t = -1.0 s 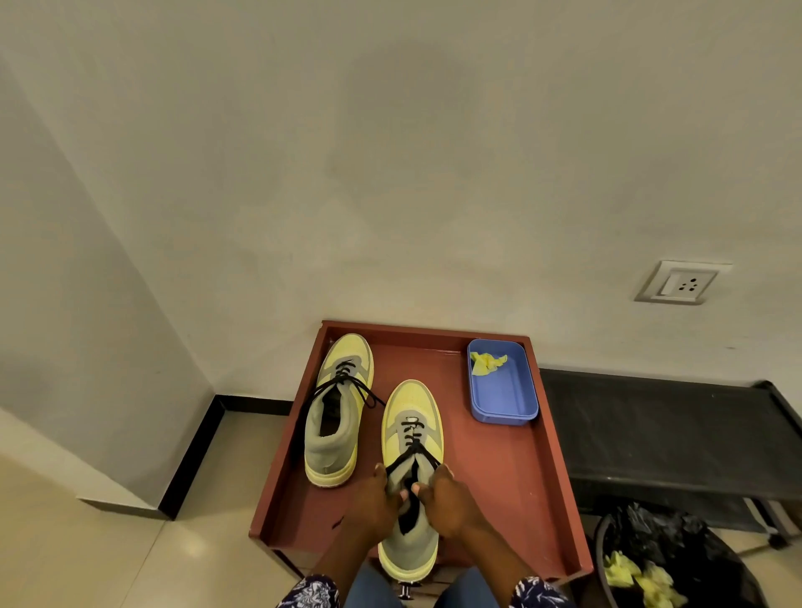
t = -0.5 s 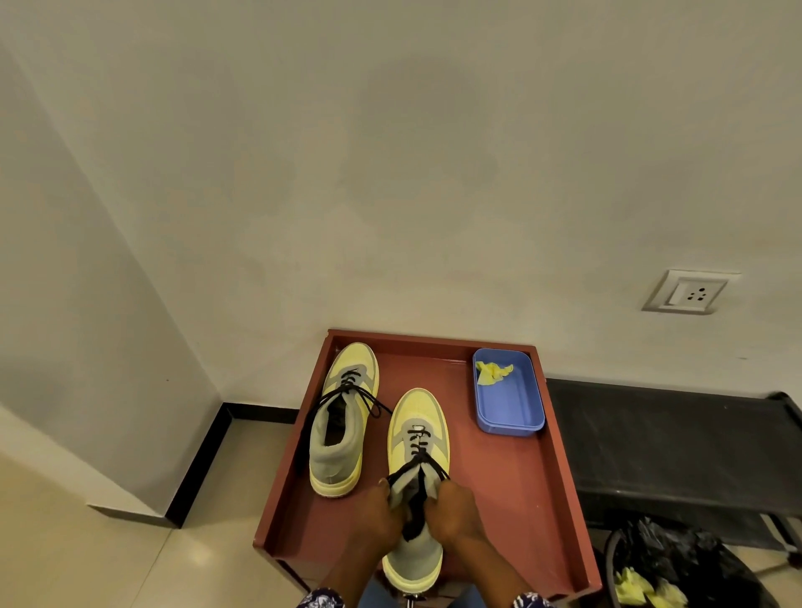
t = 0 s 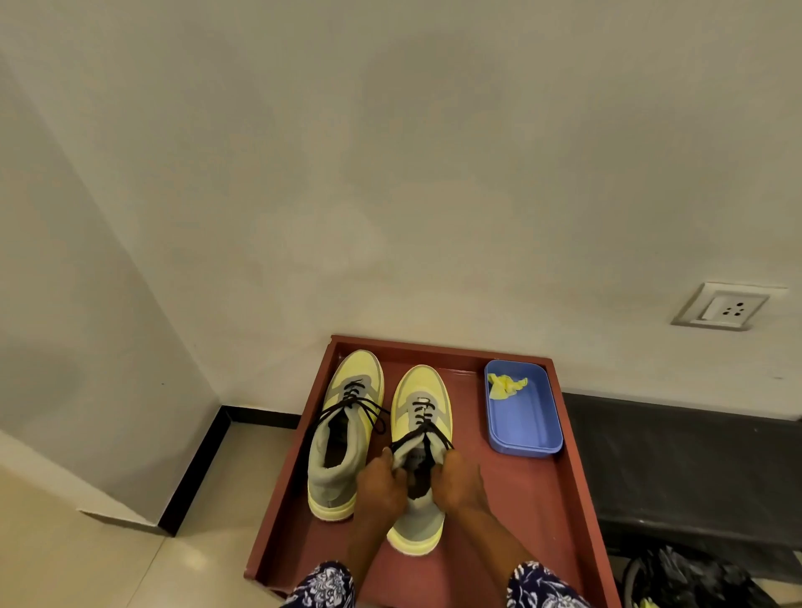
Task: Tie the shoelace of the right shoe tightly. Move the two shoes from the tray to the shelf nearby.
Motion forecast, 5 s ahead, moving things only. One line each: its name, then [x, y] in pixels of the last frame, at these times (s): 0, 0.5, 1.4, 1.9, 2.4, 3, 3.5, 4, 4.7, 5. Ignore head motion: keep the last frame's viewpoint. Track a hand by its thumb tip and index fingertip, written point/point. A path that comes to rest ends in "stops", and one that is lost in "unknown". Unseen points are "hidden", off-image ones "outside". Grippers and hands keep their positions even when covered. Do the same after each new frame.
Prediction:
yellow and grey sneaker with black laces: [420, 454] [411, 438] [408, 437] [409, 437] [421, 439] [490, 409] [583, 414] [673, 436] [702, 466] [688, 468]
yellow and grey sneaker with black laces: [345, 430] [345, 430] [347, 430] [350, 434] [360, 438] [429, 406] [523, 408] [611, 424] [653, 451] [644, 454]
left hand: [397, 457]/[392, 456] [382, 446]/[382, 442] [337, 459]/[322, 471] [337, 471]/[331, 472] [355, 480]/[353, 485] [424, 440]/[423, 448] [533, 450]/[535, 462] [628, 464]/[612, 469] [655, 500]/[668, 508] [647, 503]/[667, 510]
right hand: [441, 459]/[439, 458] [430, 442]/[428, 445] [407, 453]/[421, 466] [403, 475]/[415, 473] [424, 476]/[431, 474] [497, 441]/[504, 439] [608, 446]/[611, 433] [708, 474]/[708, 458] [740, 506]/[737, 490] [733, 508]/[726, 490]

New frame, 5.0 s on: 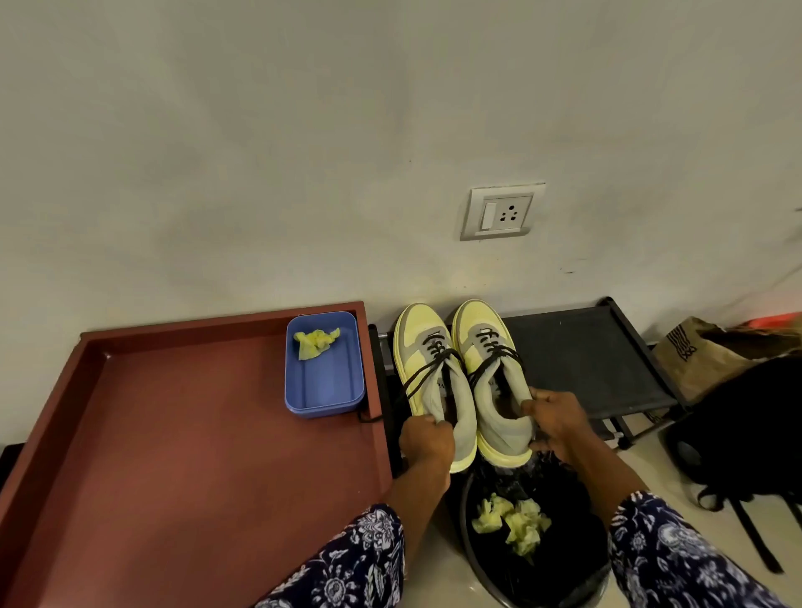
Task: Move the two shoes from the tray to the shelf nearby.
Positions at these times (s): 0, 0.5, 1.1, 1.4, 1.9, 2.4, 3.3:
yellow and grey sneaker with black laces: [435, 382] [433, 386] [430, 387] [420, 383] [422, 387] [414, 389] [414, 389]
left hand: [442, 429]/[452, 434] [439, 434]/[441, 435] [413, 414]/[418, 423] [377, 409]/[385, 413] [311, 435]/[311, 454] [263, 446]/[260, 472] [288, 396]/[302, 394]
right hand: [519, 408]/[518, 391] [515, 411]/[514, 396] [507, 388]/[514, 394] [423, 381]/[428, 397] [397, 412]/[394, 420] [424, 410]/[454, 392] [322, 427]/[328, 400]

